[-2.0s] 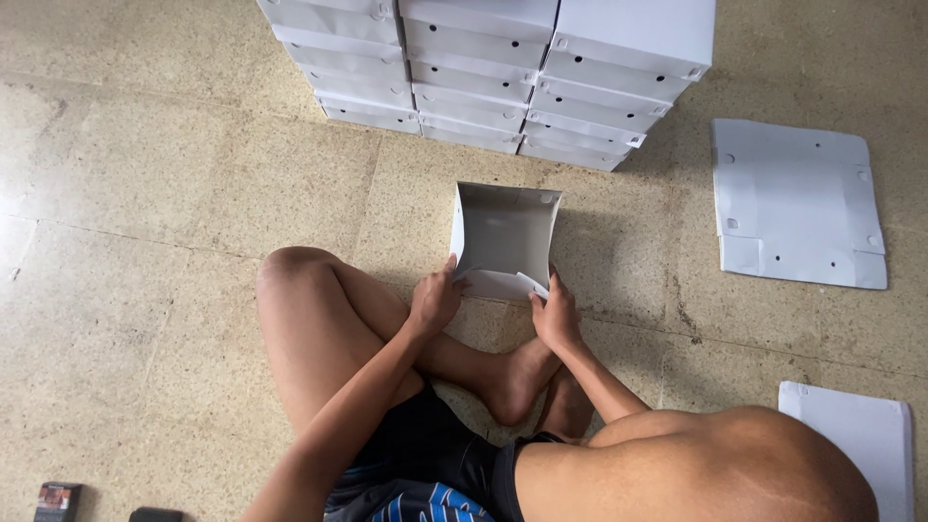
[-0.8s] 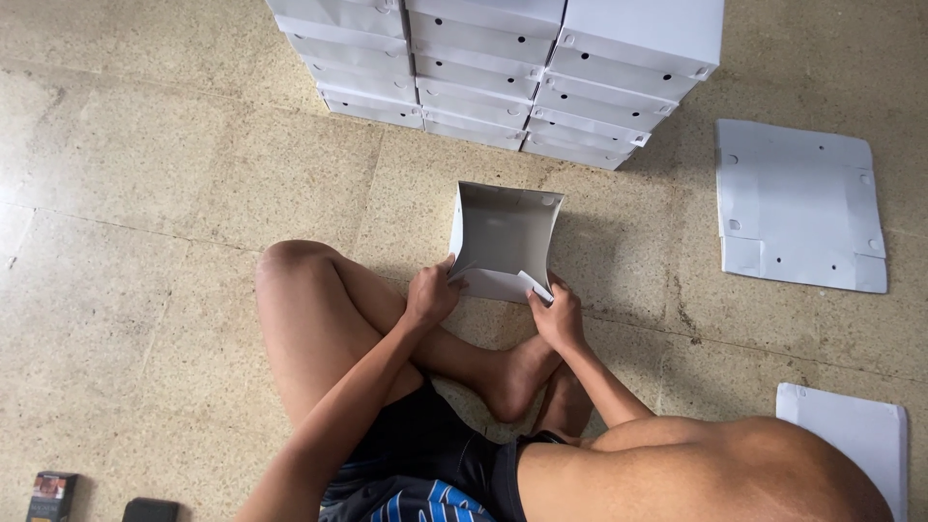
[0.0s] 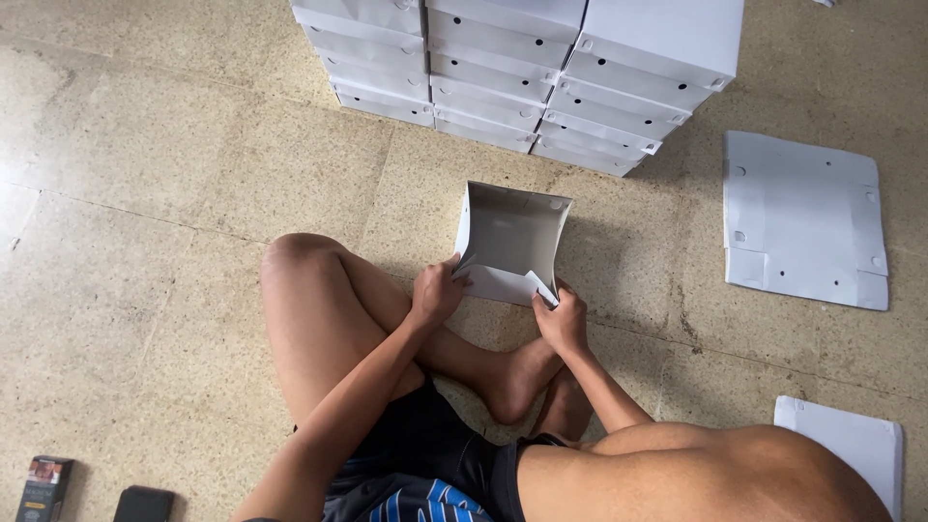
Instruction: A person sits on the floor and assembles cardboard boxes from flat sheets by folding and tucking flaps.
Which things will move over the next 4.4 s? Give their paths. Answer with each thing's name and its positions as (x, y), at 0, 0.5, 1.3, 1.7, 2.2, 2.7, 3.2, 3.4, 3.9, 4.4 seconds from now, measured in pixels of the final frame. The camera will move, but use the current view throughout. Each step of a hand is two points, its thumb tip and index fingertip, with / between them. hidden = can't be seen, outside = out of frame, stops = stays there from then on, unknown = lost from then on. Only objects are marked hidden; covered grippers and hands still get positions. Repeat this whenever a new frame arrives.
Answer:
open white cardboard box: (512, 244) (512, 241) (513, 237) (517, 212) (518, 202) (511, 208) (514, 211) (522, 216) (482, 235) (469, 245)
left hand: (471, 279)/(458, 255) (468, 280)/(455, 254) (460, 276)/(454, 236) (466, 245)/(461, 222) (480, 240)/(466, 209) (471, 245)/(452, 211) (485, 278)/(480, 239) (479, 294)/(490, 266) (474, 308)/(486, 299) (480, 318)/(494, 293)
right hand: (533, 298)/(545, 284) (537, 294)/(547, 285) (520, 310)/(540, 300) (530, 280)/(552, 257) (544, 264)/(567, 238) (530, 288)/(564, 253) (548, 336)/(563, 300) (552, 327)/(555, 297) (614, 284)/(623, 272) (823, 446)/(786, 355)

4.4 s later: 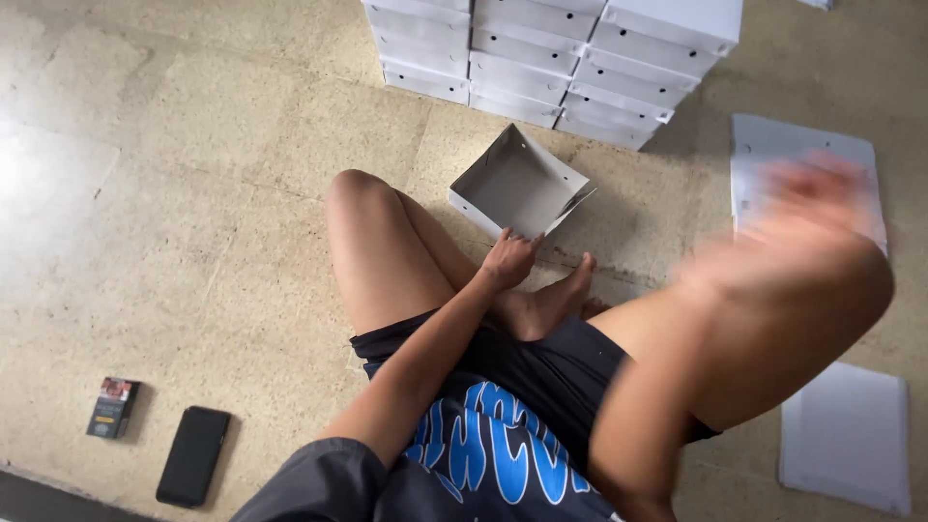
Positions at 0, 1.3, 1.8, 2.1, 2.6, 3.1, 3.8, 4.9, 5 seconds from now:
open white cardboard box: (519, 187) (496, 175) (494, 174) (491, 175) (483, 191) (491, 184) stops
left hand: (526, 254)/(539, 232) (515, 234)/(522, 235) stops
right hand: (847, 225)/(818, 161) (522, 221)/(515, 236) (523, 228)/(513, 244) (520, 235)/(513, 249) (519, 240)/(521, 246) (526, 235)/(531, 245) (523, 230)/(526, 242) stops

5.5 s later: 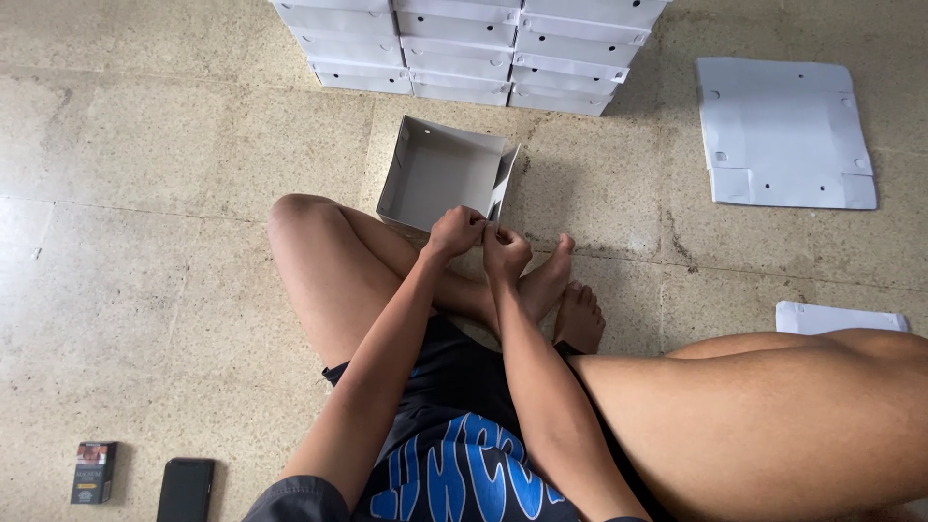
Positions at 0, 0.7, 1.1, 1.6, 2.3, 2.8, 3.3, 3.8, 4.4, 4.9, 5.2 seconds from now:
left hand: (479, 224)/(482, 223) (479, 227)/(482, 224) (479, 230)/(481, 213) (481, 230)/(482, 233) (451, 239)/(453, 208) (495, 234)/(498, 227) (513, 221)/(515, 215) (503, 217)/(513, 208) (507, 211)/(510, 214) stops
right hand: (490, 227)/(491, 228) (493, 227)/(483, 233) (492, 223)/(481, 233) (511, 216)/(505, 219) (518, 213)/(515, 213) (512, 210)/(520, 214) (525, 223)/(521, 218) (525, 218)/(513, 219) (521, 217)/(560, 231) (517, 214)/(532, 218) (523, 208)/(535, 210)

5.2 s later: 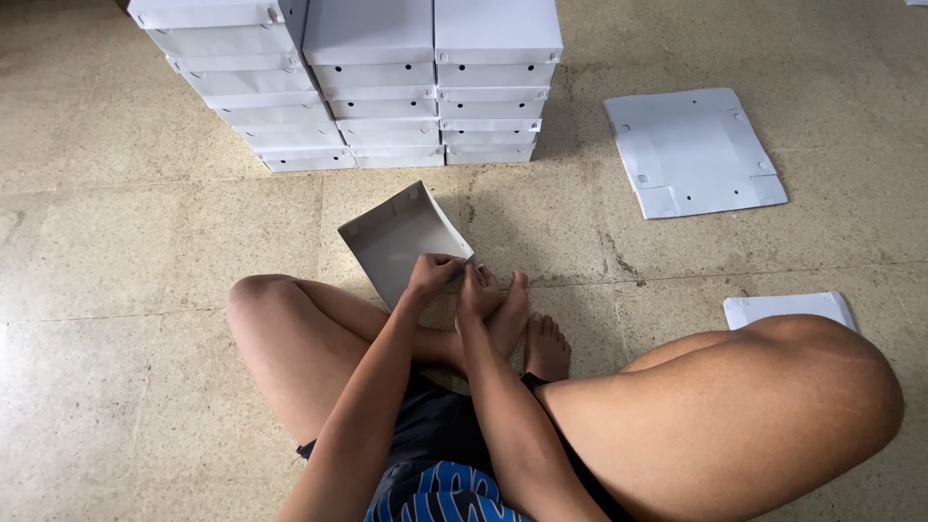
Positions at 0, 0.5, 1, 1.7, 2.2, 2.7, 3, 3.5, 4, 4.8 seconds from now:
left hand: (461, 263)/(461, 266) (463, 264)/(463, 265) (458, 266)/(458, 260) (461, 265)/(460, 267) (457, 267)/(458, 273) (439, 272)/(436, 260) (407, 313)/(409, 305) (397, 302)/(399, 295) (392, 298)/(378, 250) (386, 294)/(380, 264)
right hand: (471, 258)/(484, 258) (471, 262)/(476, 261) (470, 268)/(480, 264) (468, 263)/(470, 264) (467, 275)/(477, 249) (445, 261)/(469, 256) (445, 287)/(455, 274) (448, 288)/(457, 285) (452, 286)/(455, 285) (433, 287)/(459, 270)

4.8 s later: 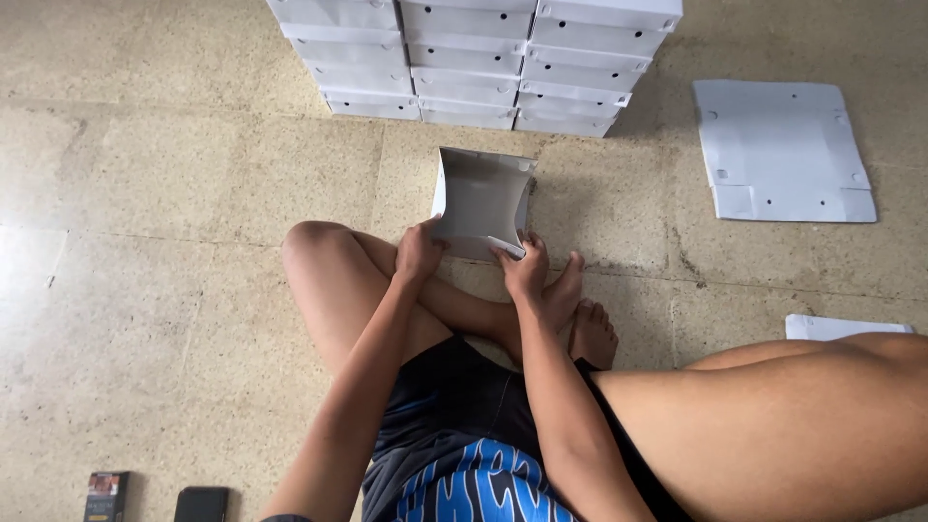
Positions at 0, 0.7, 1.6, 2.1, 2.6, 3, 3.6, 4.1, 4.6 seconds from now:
open white cardboard box: (481, 203) (492, 186) (488, 199) (484, 202) (483, 176) (475, 185) (490, 197) stops
left hand: (440, 248)/(438, 217) (482, 251)/(476, 207) (452, 254)/(445, 227) (454, 240)/(440, 213) (467, 235)/(467, 223) (440, 236)/(433, 199) (471, 253)/(449, 203) (450, 245)/(442, 212) (447, 241)/(436, 209)
right hand: (491, 248)/(519, 234) (485, 260)/(507, 243) (502, 252)/(555, 232) (501, 245)/(524, 238) (510, 255)/(500, 255) (512, 257)/(549, 237) (509, 253)/(531, 245) (506, 250)/(525, 242) (502, 249)/(532, 233)

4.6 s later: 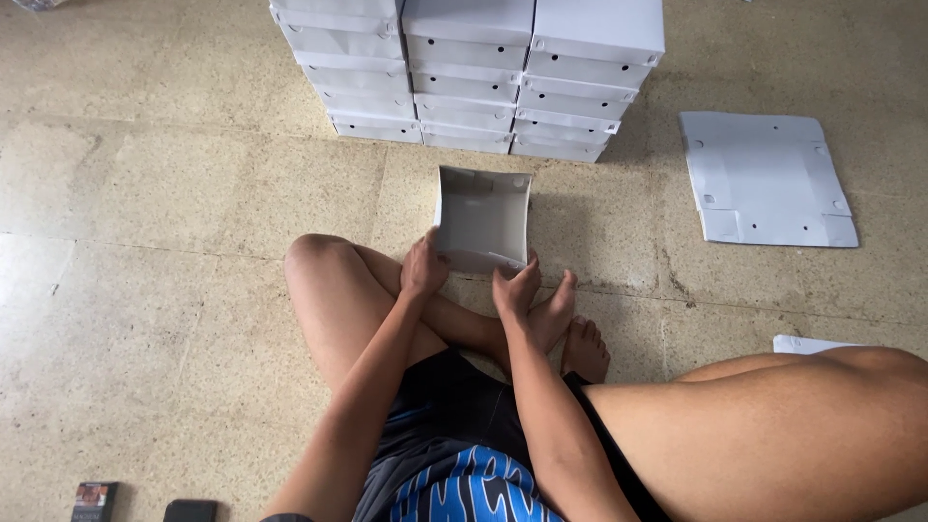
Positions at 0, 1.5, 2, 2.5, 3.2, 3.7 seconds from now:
open white cardboard box: (481, 220) (469, 206) (482, 213) (476, 224) (482, 213) (448, 210)
left hand: (444, 259)/(434, 228) (458, 256)/(439, 246) (442, 254)/(435, 237) (443, 259)/(434, 250) (452, 247)/(423, 229) (434, 257)/(421, 230)
right hand: (497, 268)/(526, 253) (502, 274)/(554, 253) (489, 266)/(534, 250) (498, 259)/(509, 261) (529, 277)/(562, 272) (505, 279)/(553, 265)

